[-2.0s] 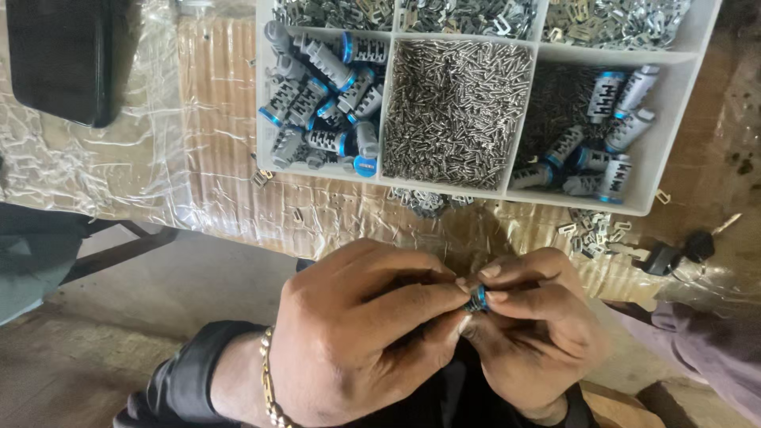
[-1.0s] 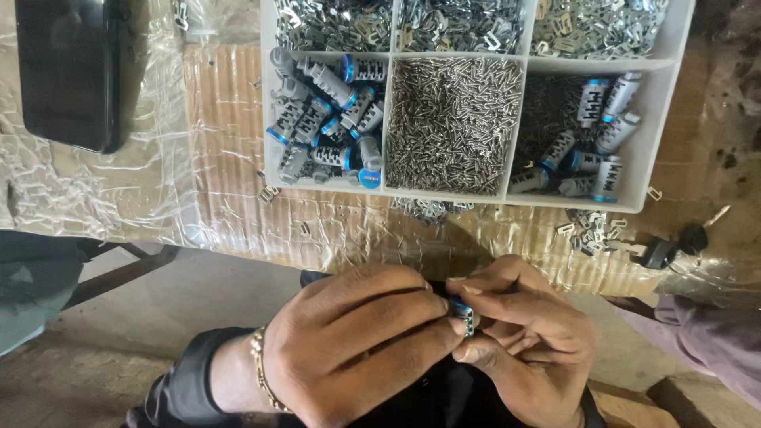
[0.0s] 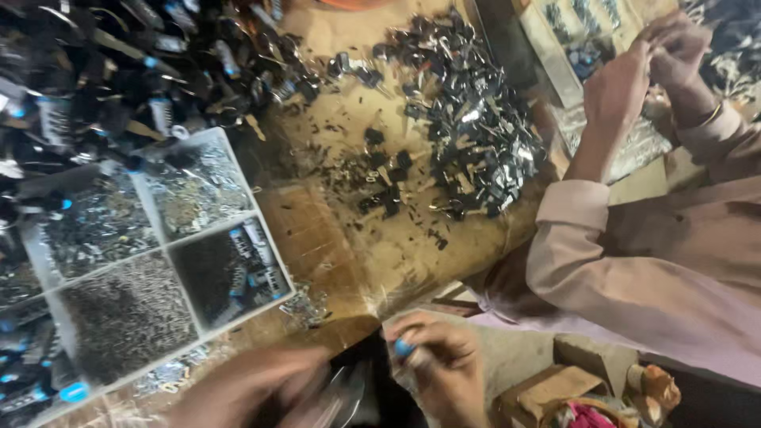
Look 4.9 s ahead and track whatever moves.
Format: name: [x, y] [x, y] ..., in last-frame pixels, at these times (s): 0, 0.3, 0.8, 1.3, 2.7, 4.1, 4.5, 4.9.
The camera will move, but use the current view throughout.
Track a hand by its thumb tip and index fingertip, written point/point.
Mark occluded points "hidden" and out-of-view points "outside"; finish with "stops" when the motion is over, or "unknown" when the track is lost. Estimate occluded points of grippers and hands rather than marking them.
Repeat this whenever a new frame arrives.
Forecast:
grey lock cylinder with blue cap: [272, 283] [272, 283] [272, 283] hidden [150, 264] [145, 289] [133, 301] [174, 277]
left hand: [311, 346]/[313, 305] [322, 427]/[336, 387] [386, 417]/[393, 387] outside [140, 305]/[124, 288] [155, 308]/[129, 301] [160, 319]/[128, 312] [147, 305]/[128, 290]
right hand: [413, 361]/[410, 346] outside outside [315, 374]/[313, 345] [184, 282]/[167, 229] [213, 290]/[200, 256] [195, 289]/[184, 280] [212, 286]/[200, 246]

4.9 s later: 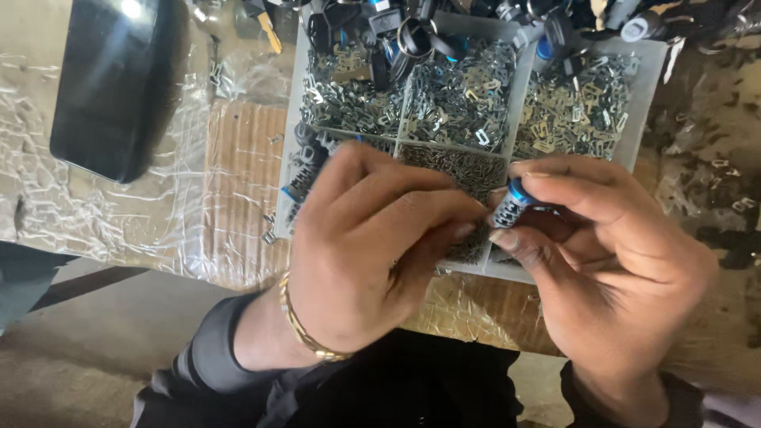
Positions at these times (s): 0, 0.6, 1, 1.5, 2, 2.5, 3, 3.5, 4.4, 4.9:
grey lock cylinder with blue cap: [511, 206] [497, 216] [491, 215] [495, 221] [497, 224] [497, 223] [509, 216] [505, 223] [501, 220] [646, 388]
left hand: [465, 215]/[477, 197] [465, 231]/[464, 213] [461, 236]/[454, 221] [456, 240]/[461, 223] [457, 234]/[459, 215] [476, 222]/[466, 198] [475, 225]/[469, 208] [473, 223]/[452, 226] [432, 221]/[441, 197] [558, 320]/[555, 296]
right hand: [507, 225]/[533, 179] [503, 226]/[523, 190] [498, 223]/[510, 199] [504, 232]/[521, 200] [503, 233]/[523, 200] [495, 215]/[508, 185] [508, 228]/[537, 194] [497, 238]/[531, 201] [505, 229]/[530, 191] [610, 402]/[668, 387]

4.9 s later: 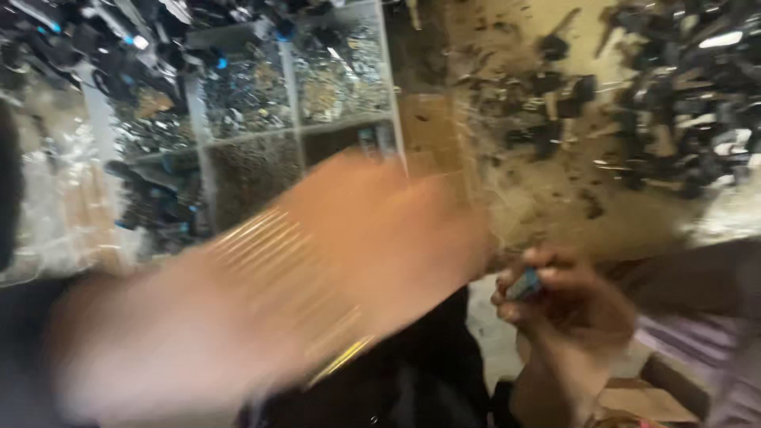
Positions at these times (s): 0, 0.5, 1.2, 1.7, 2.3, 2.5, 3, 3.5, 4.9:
grey lock cylinder with blue cap: [523, 285] [484, 330] [525, 220] [513, 305] [351, 344] [346, 334] [372, 326] [363, 335] [355, 328]
right hand: [502, 310]/[537, 277] [475, 353]/[501, 324] [516, 246]/[559, 228] [508, 329]/[530, 276] [362, 379]/[352, 331] [348, 368]/[345, 315] [377, 350]/[378, 309] [368, 357]/[372, 313] [375, 353]/[381, 316]

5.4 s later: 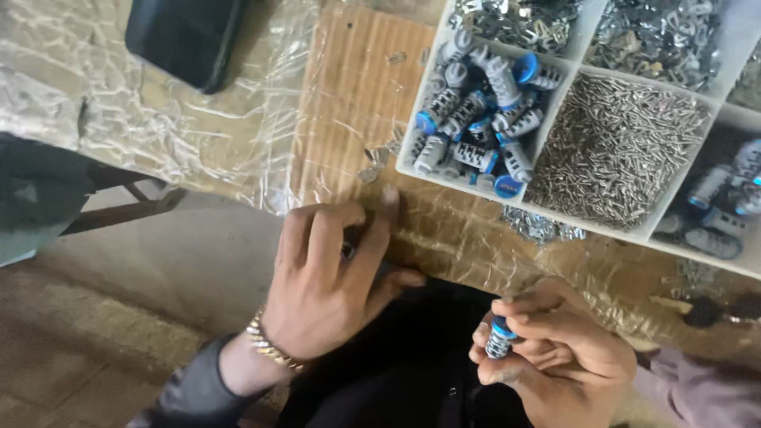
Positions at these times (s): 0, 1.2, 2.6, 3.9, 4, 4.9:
grey lock cylinder with blue cap: [501, 338] [520, 373] [556, 360] [577, 360] [563, 351] [505, 354]
left hand: [397, 266]/[386, 209] [510, 371]/[526, 359] [532, 390]/[575, 381] [554, 353]/[580, 355] [540, 362]/[568, 358] [385, 270]/[392, 208]
right hand: [486, 360]/[518, 320] [499, 401]/[526, 359] [532, 380]/[549, 349] [546, 379]/[584, 343] [541, 371]/[572, 334] [486, 379]/[518, 330]

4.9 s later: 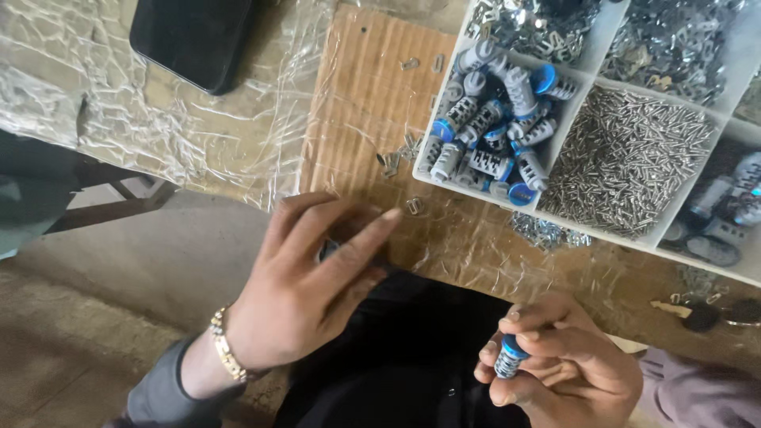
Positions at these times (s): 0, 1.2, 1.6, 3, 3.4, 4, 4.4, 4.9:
grey lock cylinder with blue cap: [509, 357] [521, 338] [543, 363] hidden hidden hidden hidden hidden
grey lock cylinder with blue cap: hidden hidden hidden hidden hidden [693, 152] [688, 179] [702, 188]
left hand: [390, 274]/[401, 213] [494, 344]/[509, 349] [568, 411]/[590, 397] [592, 3]/outside [557, 160]/[562, 147] [619, 181]/[640, 157] [627, 192]/[681, 164] [657, 202]/[679, 171]
right hand: [489, 381]/[522, 334] [502, 358]/[531, 321] [522, 396]/[546, 364] [584, 349]/[628, 313] [674, 200]/[655, 163] [736, 164]/[756, 93] [663, 197]/[735, 152] [676, 209]/[759, 152]

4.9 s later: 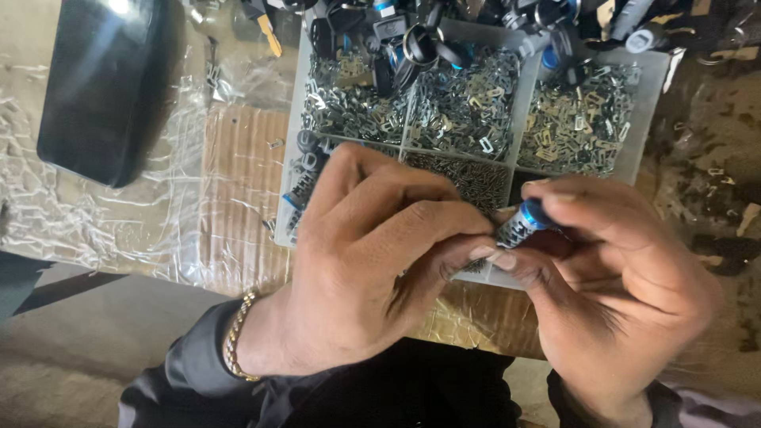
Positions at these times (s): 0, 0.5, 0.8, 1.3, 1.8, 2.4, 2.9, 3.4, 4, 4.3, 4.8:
grey lock cylinder with blue cap: [520, 225] [513, 241] [510, 240] [509, 241] [506, 242] [526, 216] [517, 228] [504, 244] [515, 244] [481, 277] [575, 392]
left hand: [474, 245]/[473, 221] [488, 243]/[483, 209] [482, 256]/[471, 234] [473, 258]/[463, 236] [472, 254]/[460, 237] [444, 209]/[468, 180] [478, 243]/[477, 225] [467, 258]/[479, 247] [449, 268]/[465, 250] [460, 293]/[467, 261] [716, 302]/[731, 292]
right hand: [507, 244]/[550, 192] [510, 252]/[544, 219] [503, 257]/[534, 228] [507, 250]/[537, 225] [502, 252]/[532, 230] [506, 237]/[552, 193] [508, 240]/[549, 204] [498, 252]/[533, 230] [501, 251]/[542, 226] [472, 276]/[504, 255] [549, 417]/[601, 403]

